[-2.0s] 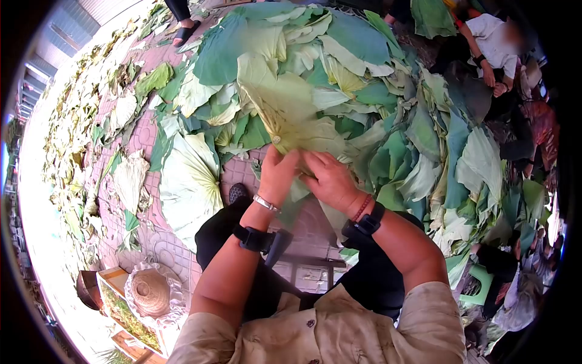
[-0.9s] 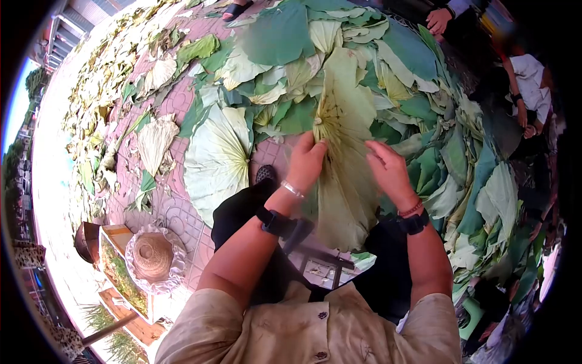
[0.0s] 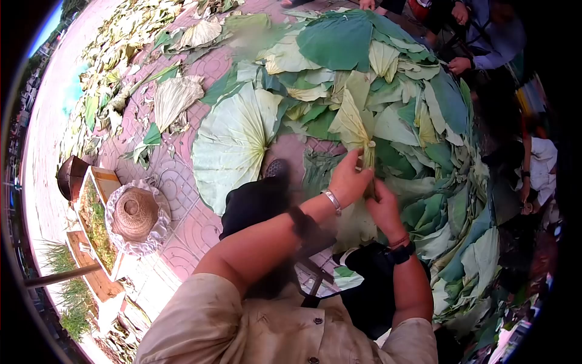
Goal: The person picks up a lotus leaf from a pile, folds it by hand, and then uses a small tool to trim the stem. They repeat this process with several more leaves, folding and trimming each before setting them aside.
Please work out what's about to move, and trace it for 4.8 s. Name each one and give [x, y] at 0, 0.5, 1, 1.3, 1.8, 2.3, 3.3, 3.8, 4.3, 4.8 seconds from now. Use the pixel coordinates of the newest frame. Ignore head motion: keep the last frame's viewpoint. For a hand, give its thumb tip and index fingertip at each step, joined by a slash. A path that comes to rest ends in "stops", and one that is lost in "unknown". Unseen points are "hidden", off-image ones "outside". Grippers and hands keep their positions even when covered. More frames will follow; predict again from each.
yellowish-green lotus leaf: [356, 150] [354, 167] [361, 190] stops
large lotus leaf, pale underside and dark green top: [232, 144] [232, 144] [232, 144] [226, 146] [194, 132] [302, 66] [384, 190] [391, 188] [390, 181] [381, 171]
left hand: [370, 169]/[363, 152] [378, 217]/[377, 206] [359, 191]/[359, 165] [297, 159]/[296, 126] [300, 161]/[305, 135] [344, 187]/[342, 163] [376, 172]/[380, 167] [379, 163]/[378, 163] [379, 202]/[366, 158] [358, 205]/[368, 169]
right hand: [369, 197]/[366, 179] [374, 194]/[376, 184] [290, 157]/[291, 153] [258, 152]/[263, 150] [218, 146]/[216, 142] [372, 101]/[378, 87] [469, 222]/[465, 215] [391, 218]/[397, 197] [393, 202]/[391, 201] [375, 195]/[373, 197]

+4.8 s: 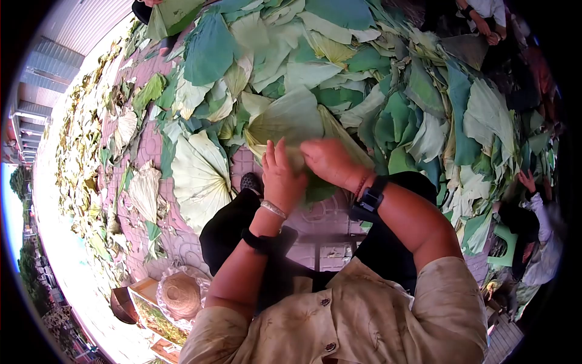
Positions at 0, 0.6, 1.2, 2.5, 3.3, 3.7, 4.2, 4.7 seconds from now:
large lotus leaf, pale underside and dark green top: [286, 135] [276, 137] [282, 137] [306, 128] [329, 136] stops
left hand: [302, 174]/[282, 140] [290, 164]/[286, 164] [281, 158]/[280, 158] [289, 165]/[286, 161] [294, 170]/[287, 170] [297, 180]/[286, 178] [289, 172]/[284, 169] [285, 186]/[286, 177]
right hand: [307, 154]/[309, 156] [300, 164]/[299, 161] [298, 155]/[300, 156] [299, 167]/[301, 166] [297, 169]/[301, 167] [293, 171]/[295, 169] stops

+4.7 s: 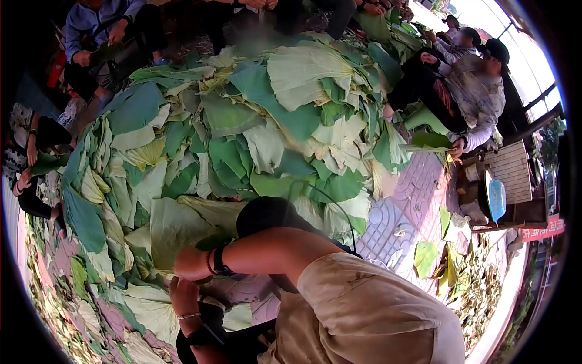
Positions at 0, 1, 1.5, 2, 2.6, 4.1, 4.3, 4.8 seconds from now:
large lotus leaf, pale underside and dark green top: [180, 235] [184, 238] [186, 239] [188, 241] [189, 242] [169, 251] [166, 257] [174, 260]
left hand: [194, 285]/[189, 279] [179, 271]/[173, 271] [182, 272]/[178, 277] [185, 271]/[181, 272] [183, 273]/[180, 276] [186, 271]/[176, 276] [182, 276]/[167, 274] [182, 277]/[169, 274]

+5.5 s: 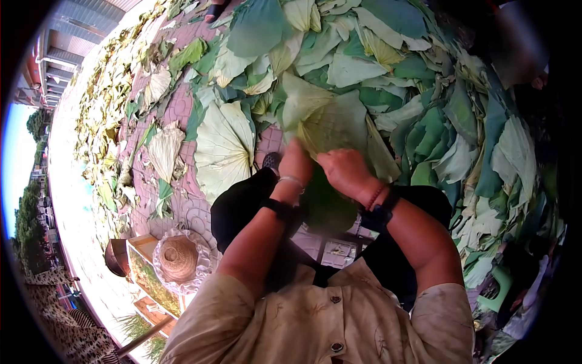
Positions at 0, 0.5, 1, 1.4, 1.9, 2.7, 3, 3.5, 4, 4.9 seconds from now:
large lotus leaf, pale underside and dark green top: [330, 143] [333, 146] [342, 147] [361, 162] [360, 166] [359, 165] [361, 167] [359, 174] [331, 196] [344, 199]
left hand: [306, 153]/[299, 144] [301, 153]/[297, 147] [301, 148]/[299, 147] [331, 155]/[325, 148] [330, 153]/[323, 153] [323, 157]/[320, 143] [321, 156]/[316, 145] [331, 160]/[327, 149] [323, 155]/[324, 145] [335, 164]/[334, 149]
right hand: [326, 162]/[327, 166] [327, 169]/[328, 173] [336, 171]/[336, 171] [337, 164]/[342, 146] [332, 157]/[336, 148] [328, 164]/[332, 158] [329, 165]/[333, 160] [330, 161]/[333, 161] [333, 164]/[335, 162] [341, 163]/[344, 160]

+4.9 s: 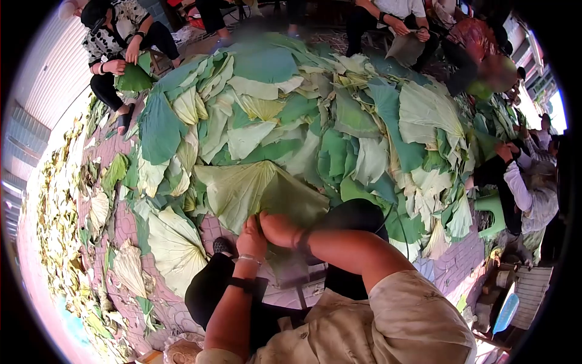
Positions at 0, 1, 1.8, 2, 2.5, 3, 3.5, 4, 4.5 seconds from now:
large lotus leaf, pale underside and dark green top: [284, 250] [268, 242] [273, 248] [272, 248] [273, 247] [270, 249] [269, 250] stops
left hand: [260, 227]/[254, 216] [254, 230]/[251, 214] [256, 223]/[251, 221] [253, 224]/[251, 220] [255, 226]/[253, 224] [256, 228]/[253, 227] stops

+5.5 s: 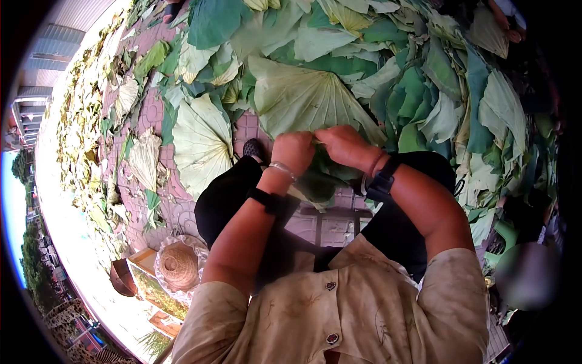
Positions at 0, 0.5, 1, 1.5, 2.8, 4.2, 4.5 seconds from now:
large lotus leaf, pale underside and dark green top: [320, 175] [326, 177] [325, 163] [319, 150] [394, 73] [341, 140] [335, 153]
dark green lotus leaf half: hidden hidden hidden hidden [237, 90] [256, 92] [256, 92]
left hand: [311, 141]/[306, 143] [319, 154]/[315, 153] [312, 139]/[306, 144] [306, 138]/[301, 141] [234, 126]/[233, 124] [316, 120]/[291, 81] [309, 121]/[303, 111]
right hand: [324, 142]/[321, 141] [336, 147]/[328, 147] [327, 142]/[322, 136] [325, 135]/[318, 123] [428, 66]/[430, 60] [355, 94]/[348, 90] [338, 115]/[341, 109]

